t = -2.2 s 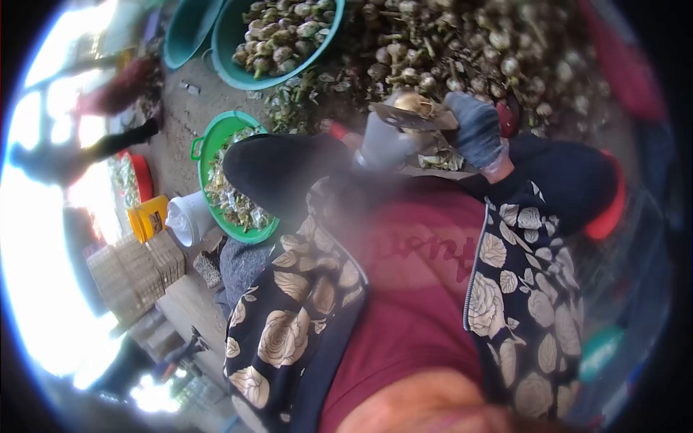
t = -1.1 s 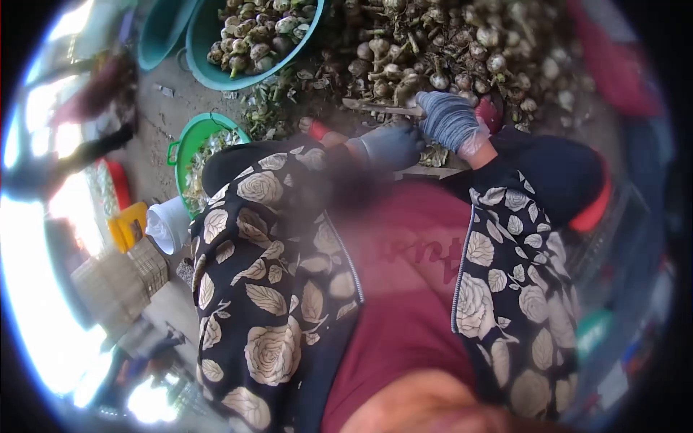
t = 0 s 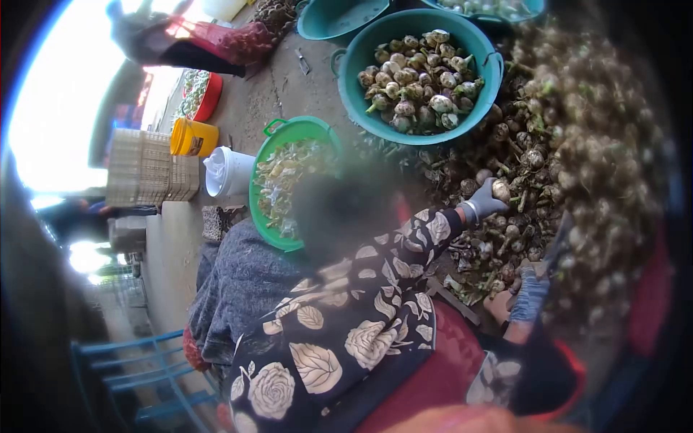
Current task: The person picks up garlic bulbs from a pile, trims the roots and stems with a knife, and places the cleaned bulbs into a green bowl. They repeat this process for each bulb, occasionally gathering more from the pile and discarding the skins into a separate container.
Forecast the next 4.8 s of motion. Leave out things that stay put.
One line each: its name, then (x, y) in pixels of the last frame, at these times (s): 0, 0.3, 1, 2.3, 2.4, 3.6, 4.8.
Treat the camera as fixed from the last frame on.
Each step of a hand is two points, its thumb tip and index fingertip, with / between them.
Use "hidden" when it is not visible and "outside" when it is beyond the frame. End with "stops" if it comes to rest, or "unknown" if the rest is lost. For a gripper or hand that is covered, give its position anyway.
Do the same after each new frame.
knife: (556, 245) (501, 261) (549, 276) (528, 233) (529, 232) (474, 275) (530, 256)
garlic bulb: (500, 191) (475, 253) (457, 308) hidden hidden hidden hidden
garlic bulb: hidden hidden hidden (472, 185) (473, 185) (488, 271) (469, 293)
left hand: (508, 205)/(500, 182) (475, 279)/(488, 245) (453, 335)/(470, 307) (481, 192)/(466, 175) (478, 196)/(469, 174) (477, 300)/(492, 278) (469, 295)/(488, 281)
right hand: (520, 260)/(522, 263) (502, 282)/(514, 277) (543, 283)/(543, 284) (509, 257)/(514, 260) (512, 255)/(515, 259) (490, 296)/(504, 289) (512, 275)/(517, 280)

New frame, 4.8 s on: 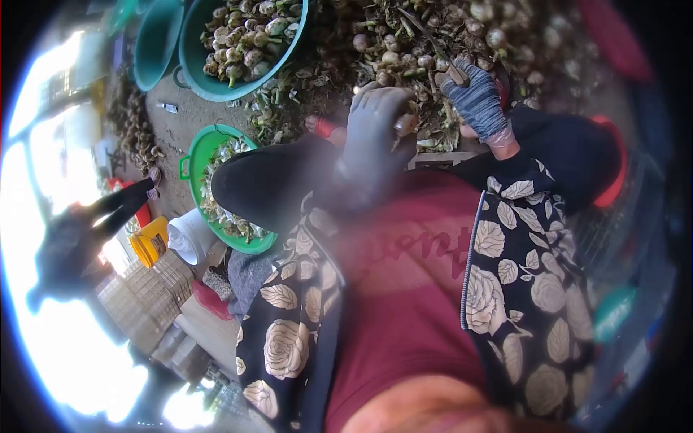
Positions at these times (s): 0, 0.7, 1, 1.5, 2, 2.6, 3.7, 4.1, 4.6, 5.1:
knife: (435, 48) (467, 49) (454, 41) (399, 71) (403, 104) (387, 89) (457, 26) (389, 75) (419, 84) (402, 82)
garlic bulb: hidden hidden hidden (376, 63) (401, 94) hidden hidden hidden hidden hidden
garlic bulb: hidden hidden hidden hidden hidden hidden (346, 19) (373, 63) (392, 124) hidden
left hand: (410, 125)/(408, 94) (319, 45)/(314, 36) (377, 55)/(357, 40) (398, 83)/(374, 48) (424, 121)/(411, 89) (413, 136)/(421, 129) (351, 19)/(341, 17) (394, 81)/(388, 59) (421, 147)/(412, 118) (412, 144)/(420, 134)
right hand: (437, 76)/(449, 78) (457, 110)/(462, 94) (441, 68)/(445, 75) (428, 84)/(433, 70) (429, 102)/(430, 85) (428, 94)/(429, 81) (442, 59)/(446, 64) (425, 89)/(429, 68) (444, 86)/(448, 67) (432, 96)/(438, 85)

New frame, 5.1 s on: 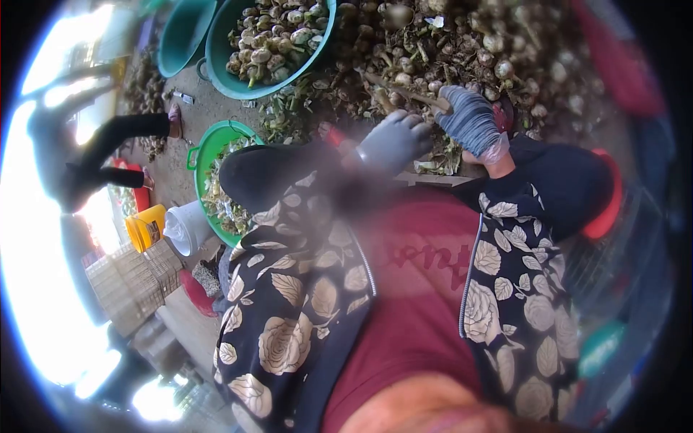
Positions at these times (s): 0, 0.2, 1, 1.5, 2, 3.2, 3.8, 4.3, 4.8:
knife: (412, 94) (418, 97) (461, 51) (453, 54) (435, 67) (452, 79) (465, 89) (448, 71) (387, 89)
garlic bulb: hidden hidden hidden hidden (366, 69) (393, 133) hidden hidden hidden
left hand: (416, 152)/(424, 144) (390, 142)/(395, 137) (361, 5)/outside (363, 42)/(350, 31) (383, 82)/(375, 59) (415, 157)/(402, 114) (319, 59)/(317, 49) (360, 48)/(354, 42) (404, 92)/(398, 74)
right hand: (437, 110)/(444, 100) (443, 117)/(447, 111) (443, 85)/(447, 86) (439, 90)/(441, 92) (440, 82)/(447, 82) (452, 102)/(460, 96) (463, 118)/(469, 110) (442, 98)/(447, 95) (423, 105)/(427, 84)

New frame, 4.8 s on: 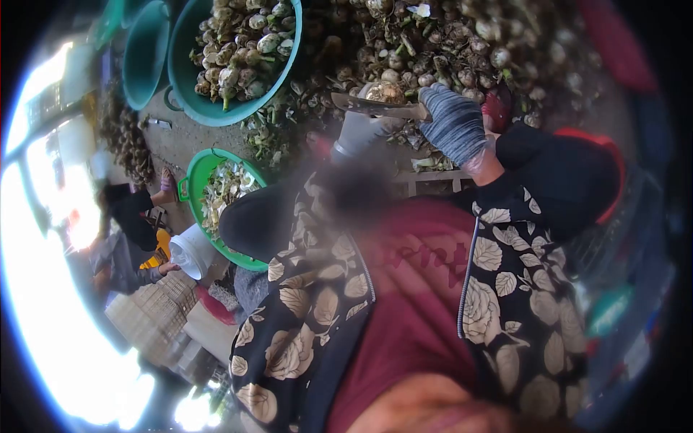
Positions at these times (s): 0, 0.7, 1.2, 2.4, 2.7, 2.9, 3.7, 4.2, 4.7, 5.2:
knife: (381, 107) (460, 72) (454, 83) (388, 117) (398, 130) (411, 121) (423, 99) (423, 67) (438, 68) (392, 111)
garlic bulb: (383, 95) (400, 151) hidden hidden hidden hidden hidden hidden hidden hidden
garlic bulb: hidden hidden hidden (400, 108) (414, 127) (423, 141) (357, 101) hidden hidden hidden
garlic bulb: hidden hidden hidden hidden hidden hidden hidden hidden (347, 40) (405, 100)
left hand: (403, 116)/(392, 90) (418, 169)/(412, 134) (311, 90)/(312, 76) (420, 141)/(416, 105) (441, 158)/(433, 122) (445, 170)/(435, 137) (360, 131)/(364, 123) (336, 45)/(331, 32) (352, 43)/(341, 36) (419, 132)/(412, 102)
right hand: (422, 121)/(425, 97) (462, 93)/(467, 86) (464, 127)/(463, 110) (427, 133)/(429, 106) (435, 135)/(438, 120) (447, 123)/(452, 111) (453, 128)/(453, 114) (430, 105)/(437, 106) (429, 97)/(436, 101) (434, 120)/(437, 105)

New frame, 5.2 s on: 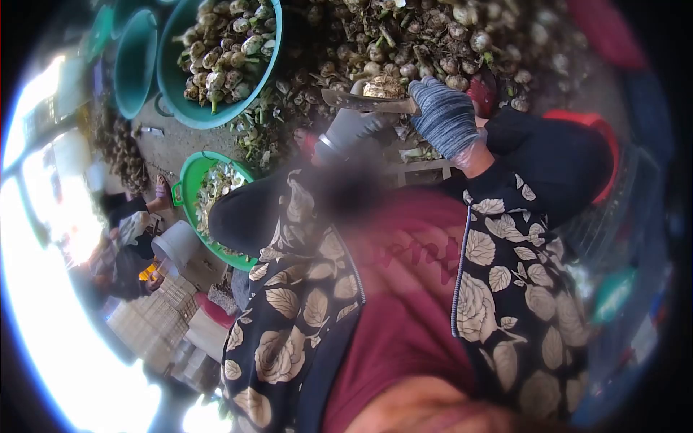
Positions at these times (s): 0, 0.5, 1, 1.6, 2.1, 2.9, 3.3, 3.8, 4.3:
knife: (370, 103) (445, 76) (367, 96) (409, 65) (414, 58) (378, 91) (427, 66) (454, 52) (439, 44)
garlic bulb: (381, 90) (392, 139) (358, 100) hidden hidden hidden hidden hidden hidden
garlic bulb: hidden hidden hidden hidden (322, 27) (372, 115) (394, 120) (234, 63) hidden
left hand: (397, 121)/(390, 92) (412, 162)/(395, 105) (375, 134)/(387, 110) (297, 28)/(295, 20) (331, 34)/(314, 24) (394, 141)/(390, 105) (402, 143)/(408, 113) (266, 82)/(270, 66) (378, 80)/(370, 74)
right hand: (413, 109)/(415, 93) (441, 97)/(444, 87) (407, 103)/(413, 88) (406, 98)/(413, 101) (403, 94)/(411, 101) (414, 104)/(419, 88) (428, 97)/(433, 81) (452, 81)/(460, 79) (427, 78)/(434, 81)

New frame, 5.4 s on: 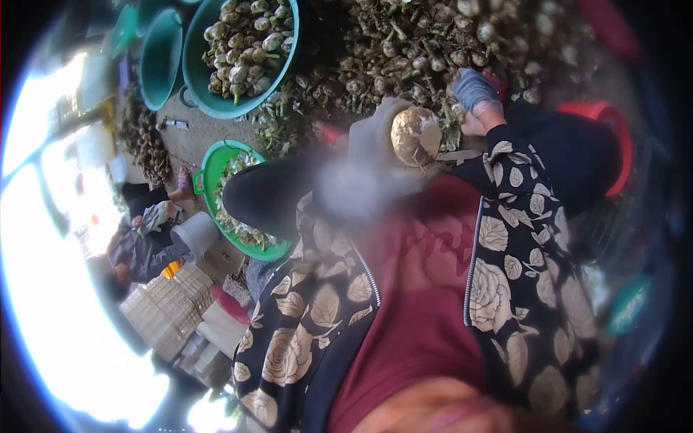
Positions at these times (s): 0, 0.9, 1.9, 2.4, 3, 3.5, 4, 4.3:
knife: (452, 60) (453, 34) (368, 93) (422, 41) (372, 89) (427, 48) (397, 69) (368, 105)
garlic bulb: hidden hidden (373, 85) (353, 105) hidden hidden hidden hidden
garlic bulb: hidden hidden hidden hidden hidden hidden (353, 79) (372, 89)
left hand: (422, 144)/(405, 105) (330, 45)/(324, 35) (393, 101)/(383, 81) (381, 128)/(361, 92) (392, 122)/(403, 115) (315, 82)/(306, 73) (364, 87)/(348, 72) (393, 107)/(382, 87)
right hand: (445, 93)/(449, 86) (437, 60)/(444, 69) (411, 102)/(405, 80) (435, 69)/(440, 62) (411, 89)/(414, 77) (434, 96)/(441, 77) (422, 87)/(427, 77) (411, 107)/(403, 82)

